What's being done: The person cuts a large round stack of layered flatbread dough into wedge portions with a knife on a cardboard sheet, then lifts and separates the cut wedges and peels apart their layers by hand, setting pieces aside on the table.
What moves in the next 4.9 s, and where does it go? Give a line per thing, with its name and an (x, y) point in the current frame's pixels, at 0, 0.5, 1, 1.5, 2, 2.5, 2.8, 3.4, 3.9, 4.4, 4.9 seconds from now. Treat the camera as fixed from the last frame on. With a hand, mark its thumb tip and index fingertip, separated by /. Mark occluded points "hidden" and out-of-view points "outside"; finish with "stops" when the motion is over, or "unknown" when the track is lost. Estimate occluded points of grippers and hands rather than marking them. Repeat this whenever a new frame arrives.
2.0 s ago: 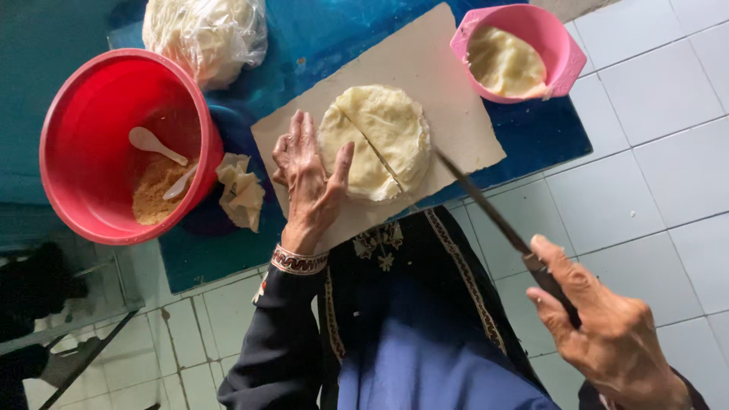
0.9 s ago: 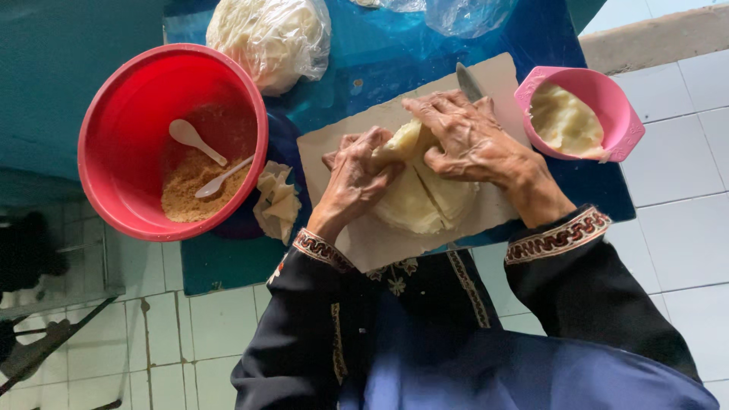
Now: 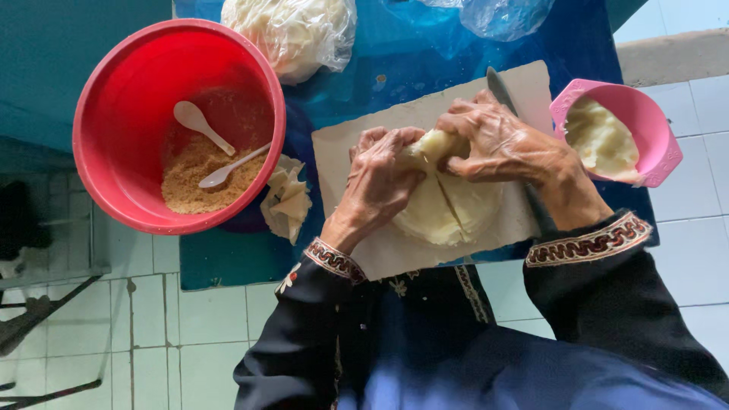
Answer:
black-handled kitchen knife: (515, 142) (515, 142) (515, 142) (515, 142) (515, 142) (515, 142) (531, 149) (476, 200) (459, 193) (454, 194) (465, 215)
larger half of layered dough stack: (465, 191) (470, 194) (464, 190) (465, 188) (465, 188) (464, 181) (465, 165) stops
smaller half of layered dough stack: (424, 199) (437, 205) (441, 203) (428, 201) (422, 202) (424, 193) (425, 197) (423, 190) (426, 193) (429, 188) (430, 187)
left hand: (423, 176)/(422, 135) (423, 197)/(439, 179) (426, 204)/(440, 187) (427, 172)/(415, 152) (427, 171)/(410, 151) (418, 161)/(397, 128) (420, 160)/(409, 134) (407, 149)/(394, 120) (414, 147)/(411, 136) stops
right hand: (447, 164)/(441, 128) (469, 168)/(449, 144) (480, 175)/(434, 131) (450, 170)/(442, 149) (445, 170)/(433, 155) (442, 141)/(439, 110) (532, 221)/(536, 181) (501, 269)/(509, 224) (486, 258)/(486, 207) (480, 258)/(477, 210) (500, 295)/(495, 244)

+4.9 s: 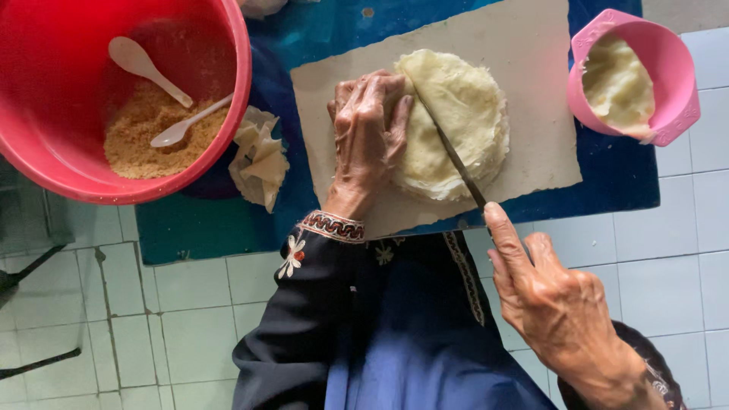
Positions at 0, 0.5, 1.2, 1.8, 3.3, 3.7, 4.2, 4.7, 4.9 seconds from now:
black-handled kitchen knife: (465, 177) (488, 227) (492, 245) (487, 242) (474, 283) (469, 272) (480, 281) (464, 262) (470, 260)
smaller half of layered dough stack: (421, 146) (422, 146) (404, 149) (394, 147) (392, 127) (393, 127) (400, 127) (389, 123) (383, 113)
left hand: (408, 101)/(400, 82) (409, 100)/(399, 80) (393, 100)/(386, 81) (379, 97)/(373, 73) (407, 180)/(418, 151) (404, 190)/(422, 154) (403, 168)/(416, 140) (382, 152)/(381, 126) (375, 137)/(375, 115)
right hand: (494, 261)/(492, 207) (527, 324)/(526, 279) (511, 315)/(512, 278) (503, 321)/(512, 282) (501, 354)/(498, 307) (490, 329)/(477, 286) (509, 350)/(501, 304) (487, 323)/(475, 278) (495, 323)/(482, 278)

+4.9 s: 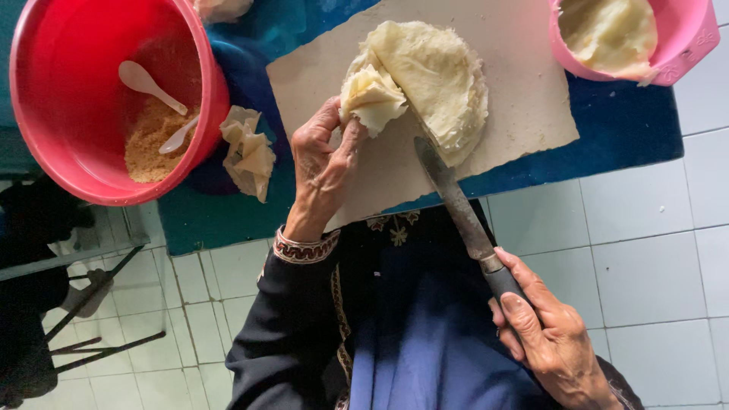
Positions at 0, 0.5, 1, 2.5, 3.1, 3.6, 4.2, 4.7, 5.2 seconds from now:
black-handled kitchen knife: (473, 233) (457, 189) (442, 151) (440, 127) (442, 139) (434, 128) (452, 146) (450, 137) (450, 156)
smaller half of layered dough stack: (369, 91) (338, 72) (318, 54) (328, 85) (366, 119) (376, 123) (379, 118) (378, 115) (363, 108)
left hand: (364, 116)/(362, 95) (321, 75)/(331, 60) (281, 46)/(300, 25) (317, 102)/(315, 76) (358, 170)/(370, 141) (376, 170)/(386, 146) (380, 164)/(386, 138) (381, 160)/(385, 134) (341, 125)/(352, 103)
right hand: (510, 298)/(498, 252) (482, 261)/(493, 216) (467, 220)/(474, 170) (469, 196)/(474, 143) (469, 201)/(467, 153) (458, 197)/(450, 151) (471, 215)/(464, 166) (471, 211)/(466, 168) (481, 236)/(473, 194)

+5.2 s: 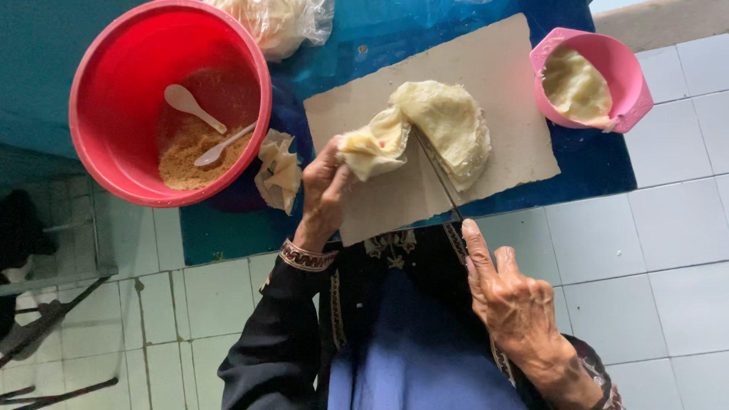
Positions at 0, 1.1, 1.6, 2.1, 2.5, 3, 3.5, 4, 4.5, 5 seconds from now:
black-handled kitchen knife: (447, 191) (439, 121) (426, 137) (421, 141) (435, 130) (339, 145) (407, 54) (369, 143) (411, 183) (397, 193)
smaller half of layered dough stack: (376, 146) (374, 204) (382, 217) (380, 236) (387, 230) (359, 161) (366, 143) (373, 160) (375, 164) (383, 164)
left hand: (356, 158)/(367, 140) (349, 180)/(369, 174) (365, 193)/(366, 179) (371, 229)/(371, 206) (356, 237)/(363, 208) (330, 185)/(343, 181) (336, 162)/(332, 142) (334, 203)/(347, 195) (338, 183)/(330, 158) (357, 182)/(345, 155)
right hand: (473, 262)/(467, 223) (413, 226)/(435, 207) (421, 235)/(433, 215) (408, 266)/(420, 207) (431, 240)/(436, 217) (398, 164)/(395, 155) (426, 138)/(421, 120) (429, 176)/(421, 165) (441, 247)/(439, 199) (420, 253)/(418, 207)

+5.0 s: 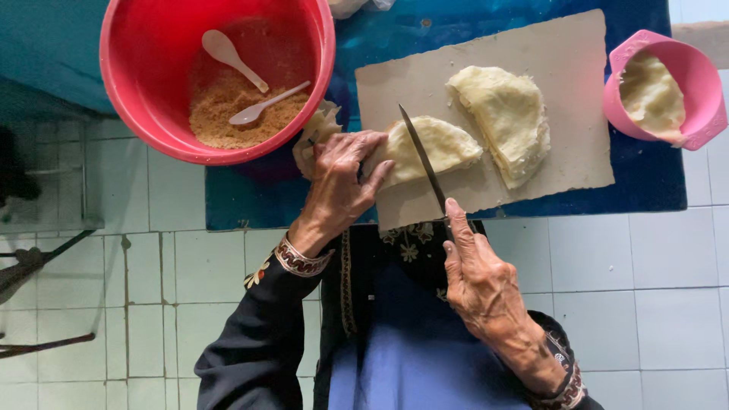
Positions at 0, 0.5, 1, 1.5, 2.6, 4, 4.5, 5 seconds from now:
left hand: (392, 165)/(383, 135) (356, 141)/(353, 118) (401, 154)/(398, 122) (403, 149)/(401, 126) (409, 151)/(412, 137) stops
right hand: (447, 247)/(454, 199) (443, 252)/(451, 203) (442, 252)/(452, 202) (441, 256)/(448, 206) (449, 259)/(452, 206) (445, 253)/(445, 201) (446, 264)/(451, 213) (448, 258)/(450, 206)

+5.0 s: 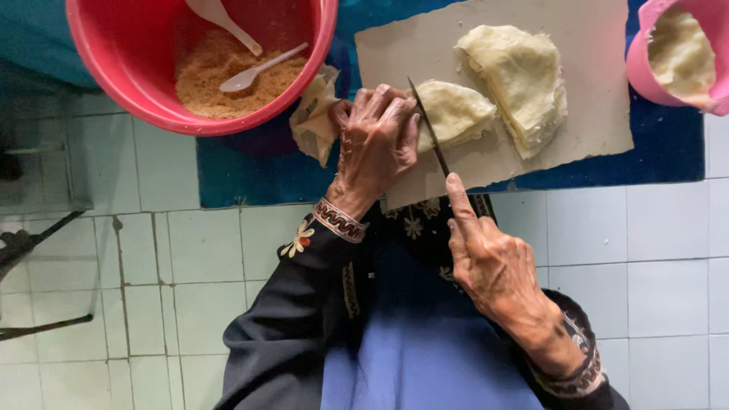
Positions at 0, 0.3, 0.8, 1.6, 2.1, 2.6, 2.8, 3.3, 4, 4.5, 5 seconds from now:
black-handled kitchen knife: (439, 151) (444, 169) (446, 167) (469, 208) (441, 151) (437, 140) (441, 148) (450, 172) (506, 218) (499, 208) (461, 148)
smaller half of layered dough stack: (437, 116) (439, 116) (441, 116) (442, 114) (439, 116) (439, 113) (439, 114) (437, 114) (414, 115) (409, 119) (406, 118)
left hand: (416, 121)/(415, 109) (419, 123)/(419, 109) (417, 119)/(417, 105) (421, 116)/(420, 103) (417, 122)/(416, 106) (418, 121)/(416, 109) (417, 117)/(414, 105) (417, 116)/(412, 106) (394, 127)/(376, 104) (397, 136)/(372, 107) (393, 134)/(367, 105)
right hand: (453, 232)/(456, 178) (454, 246)/(459, 192) (460, 249)/(464, 197) (486, 296)/(490, 248) (455, 227)/(458, 175) (453, 214)/(455, 162) (454, 225)/(456, 172) (468, 256)/(471, 206) (516, 287)/(530, 238) (509, 276)/(525, 232) (470, 205)/(478, 157)

